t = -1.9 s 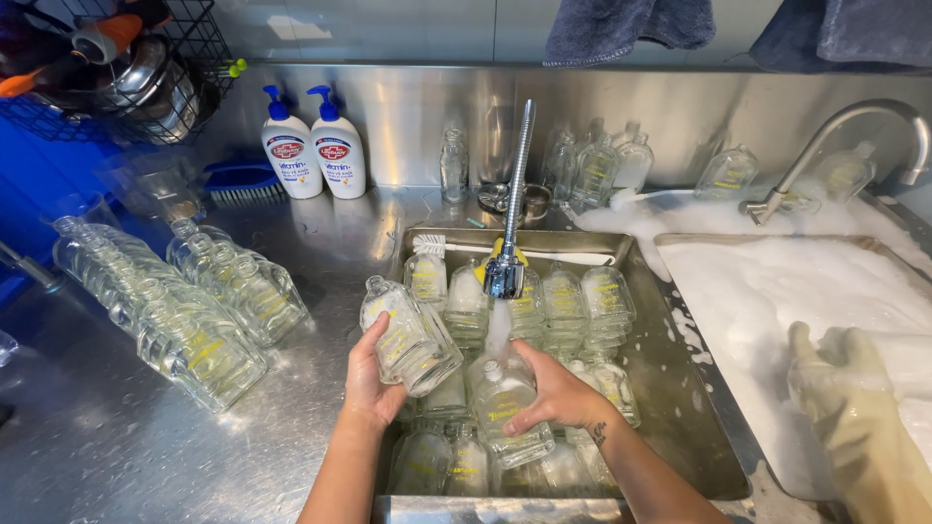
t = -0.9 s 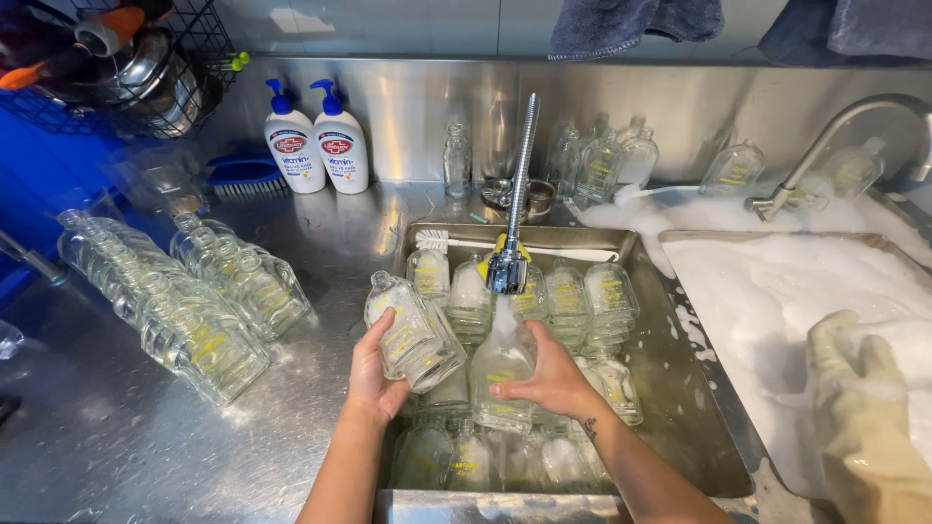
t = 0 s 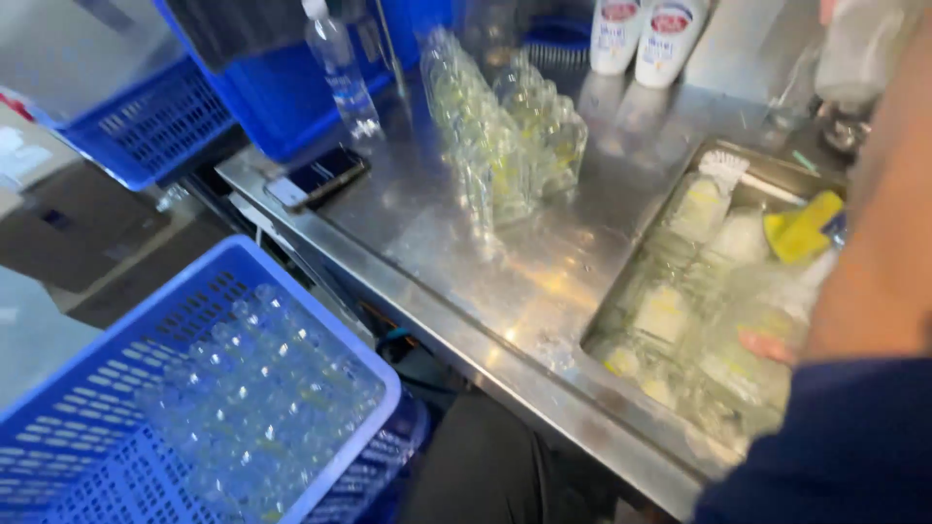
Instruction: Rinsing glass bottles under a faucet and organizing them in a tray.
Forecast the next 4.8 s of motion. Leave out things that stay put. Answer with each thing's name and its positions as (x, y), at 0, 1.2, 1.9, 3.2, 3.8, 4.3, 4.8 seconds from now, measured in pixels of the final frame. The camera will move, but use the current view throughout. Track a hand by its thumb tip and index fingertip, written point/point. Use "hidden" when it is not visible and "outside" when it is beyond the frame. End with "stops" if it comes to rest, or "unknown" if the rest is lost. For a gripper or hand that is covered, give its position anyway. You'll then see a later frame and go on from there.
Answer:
pair of clear glass bottles with yellow lettering: hidden (728, 321) (757, 334) (772, 336) stops
pair of clear glass bottles with yellow lettering: (757, 332) outside outside outside outside outside outside
left hand: (619, 153)/(598, 139) (750, 332)/(727, 280) (777, 357)/(769, 295) (782, 364)/(784, 301) (777, 362)/(777, 299) stops
right hand: (786, 223)/(800, 191) outside outside outside outside outside outside

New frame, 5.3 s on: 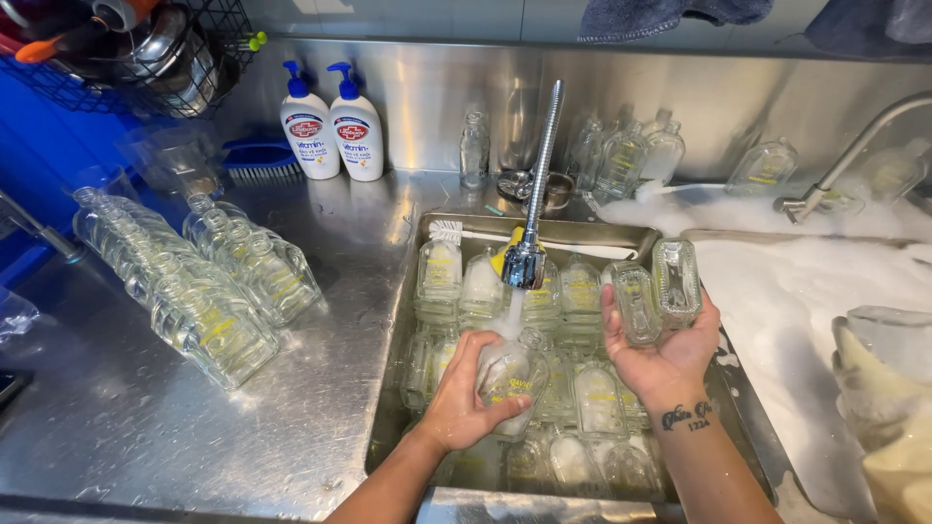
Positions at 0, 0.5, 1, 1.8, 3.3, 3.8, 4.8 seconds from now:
pair of clear glass bottles with yellow lettering: (654, 291) (653, 292) (654, 292) (653, 291) (642, 294) (604, 336) (585, 346)
right hand: (693, 289)/(637, 278) (693, 288)/(634, 280) (696, 288)/(642, 280) (696, 291)/(644, 280) (684, 287)/(654, 299) (586, 346)/(632, 295) (574, 346)/(626, 312)

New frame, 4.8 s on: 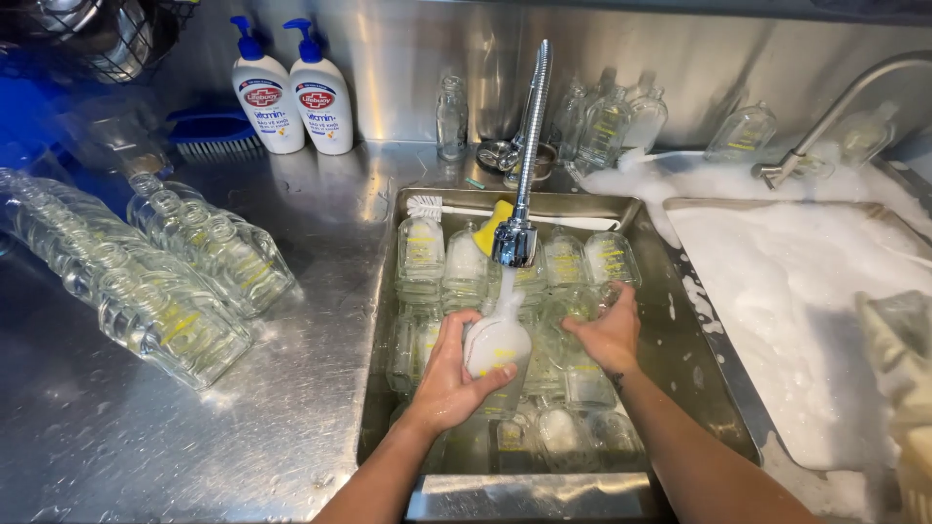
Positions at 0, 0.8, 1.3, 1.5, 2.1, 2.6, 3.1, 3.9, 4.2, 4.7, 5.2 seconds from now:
pair of clear glass bottles with yellow lettering: (574, 320) (579, 296) (597, 273) (587, 245) (572, 238) stops
left hand: (513, 365)/(486, 324) (511, 363)/(481, 324) (513, 368)/(486, 327) (514, 368)/(488, 326) (515, 368)/(491, 326) (518, 368)/(492, 327) (500, 363)/(485, 324) (516, 383)/(484, 318) (513, 384)/(483, 316) (493, 292)/(469, 291) (573, 288)/(568, 285)
right hand: (563, 321)/(613, 284) (579, 326)/(583, 267) (599, 284)/(629, 233) (574, 240)/(625, 207) (544, 242)/(602, 197) (531, 300)/(535, 303) (495, 345)/(490, 326) (505, 368)/(503, 324) (504, 369)/(501, 324) (487, 301)/(465, 308) (581, 290)/(559, 309)

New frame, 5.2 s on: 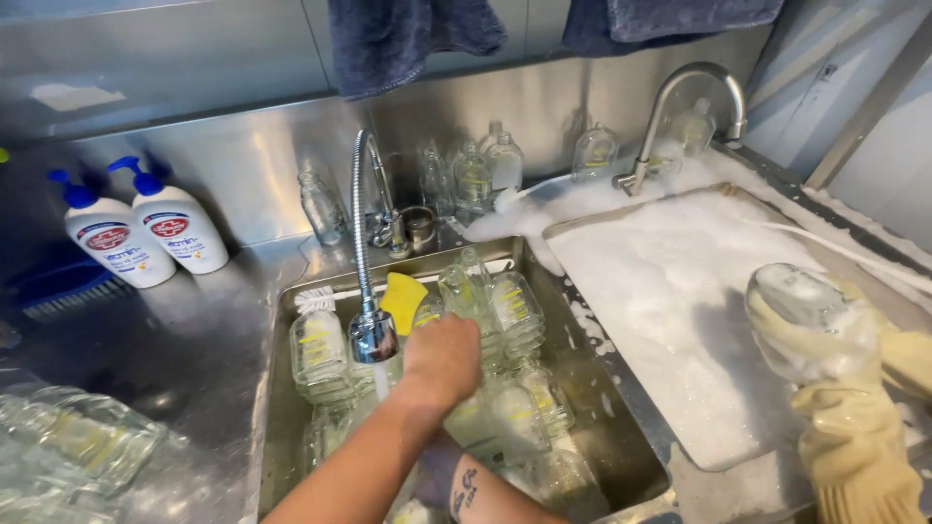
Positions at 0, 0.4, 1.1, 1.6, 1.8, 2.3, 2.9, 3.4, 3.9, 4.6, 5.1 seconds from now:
pair of clear glass bottles with yellow lettering: hidden hidden hidden hidden hidden hidden (442, 434) (477, 369) (532, 316) (517, 322) (506, 332)
pair of clear glass bottles with yellow lettering: (469, 294) (469, 294) (478, 301) (489, 298) (490, 305) (548, 281) (340, 475) (390, 447) (436, 451) stops
left hand: (463, 358)/(462, 353) (443, 304)/(418, 262) (476, 320)/(477, 245) (501, 320)/(488, 265) (499, 326)/(487, 267) (577, 313)/(524, 235) (307, 490)/(281, 467) (409, 481)/(352, 432) (457, 497)/(412, 419) (453, 488)/(402, 419) (454, 496)/(406, 421)
right hand: (470, 358)/(456, 382) (681, 282)/(647, 305) (776, 373)/(748, 326) (804, 281)/(779, 243) (745, 308)/(726, 269) (605, 380)/(593, 340) (419, 421)/(414, 391) (484, 331)/(477, 332) (555, 299)/(519, 297) (548, 305)/(523, 312) (533, 317)/(520, 318)

